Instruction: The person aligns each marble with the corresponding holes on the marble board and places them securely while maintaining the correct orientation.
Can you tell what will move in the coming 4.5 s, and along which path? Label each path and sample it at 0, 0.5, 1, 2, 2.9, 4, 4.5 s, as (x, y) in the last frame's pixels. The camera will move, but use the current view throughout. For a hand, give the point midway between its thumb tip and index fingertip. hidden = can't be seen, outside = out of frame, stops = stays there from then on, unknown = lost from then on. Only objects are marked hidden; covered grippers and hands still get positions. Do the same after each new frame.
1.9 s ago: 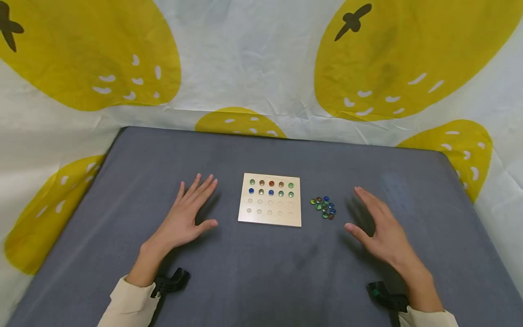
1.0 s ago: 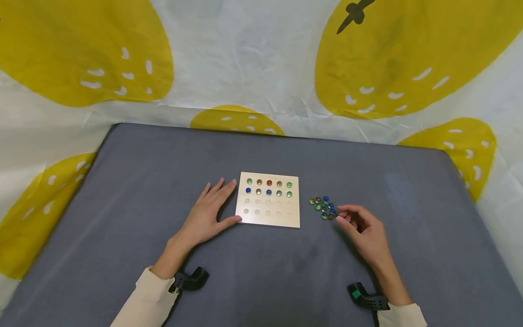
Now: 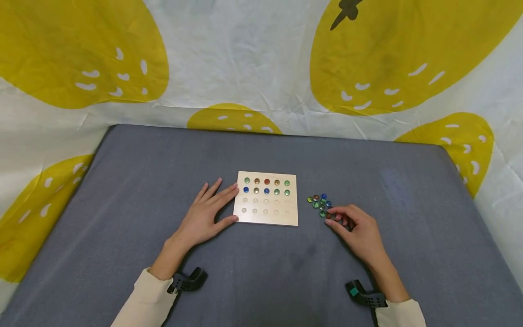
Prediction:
amber glass marble: (328, 216) (329, 217) (329, 219) (329, 220) (324, 209) (282, 198) (272, 197)
right hand: (334, 220) (336, 221) (335, 224) (334, 224) (330, 212) (286, 201) (275, 200)

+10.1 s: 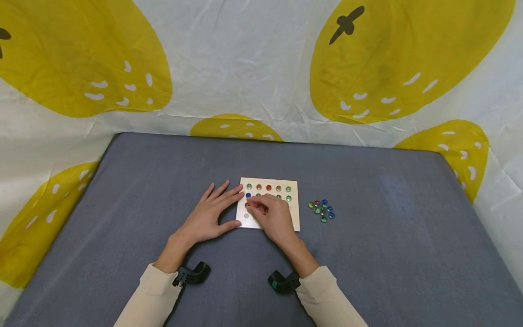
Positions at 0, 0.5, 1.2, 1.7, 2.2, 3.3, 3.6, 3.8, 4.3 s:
right hand: (252, 205) (258, 203) (286, 205) (311, 208) (333, 208) (332, 219) stops

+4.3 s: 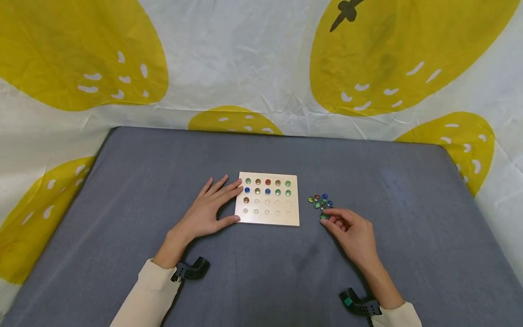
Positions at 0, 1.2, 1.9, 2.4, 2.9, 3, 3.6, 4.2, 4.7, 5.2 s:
green glass marble: (323, 216) (322, 219) (321, 219) (322, 219) (322, 218) (321, 218) (316, 215) (305, 208) (299, 207) (287, 205)
right hand: (329, 218) (327, 221) (327, 222) (327, 220) (327, 220) (328, 220) (322, 215) (310, 209) (304, 208) (291, 207)

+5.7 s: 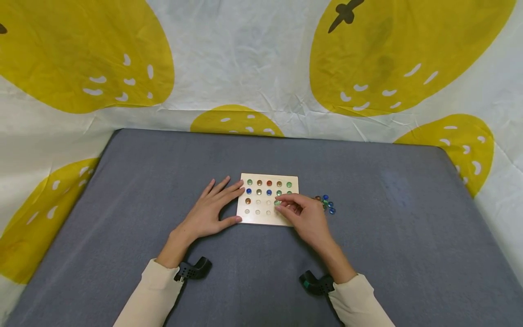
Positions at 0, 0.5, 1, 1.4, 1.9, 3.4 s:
green glass marble: (277, 203) (268, 200) (262, 202) stops
right hand: (281, 205) (271, 202) (265, 202) stops

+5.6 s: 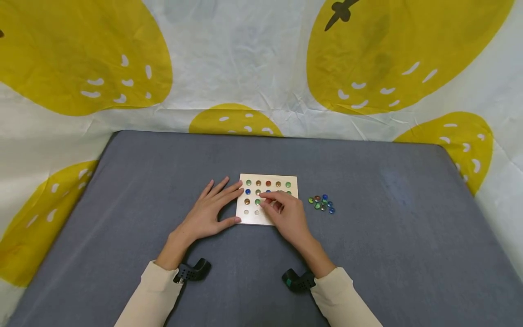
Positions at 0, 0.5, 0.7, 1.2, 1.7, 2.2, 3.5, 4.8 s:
right hand: (264, 201) (280, 197) (292, 196) (326, 198) (348, 205) (343, 209) (338, 214) (338, 215)

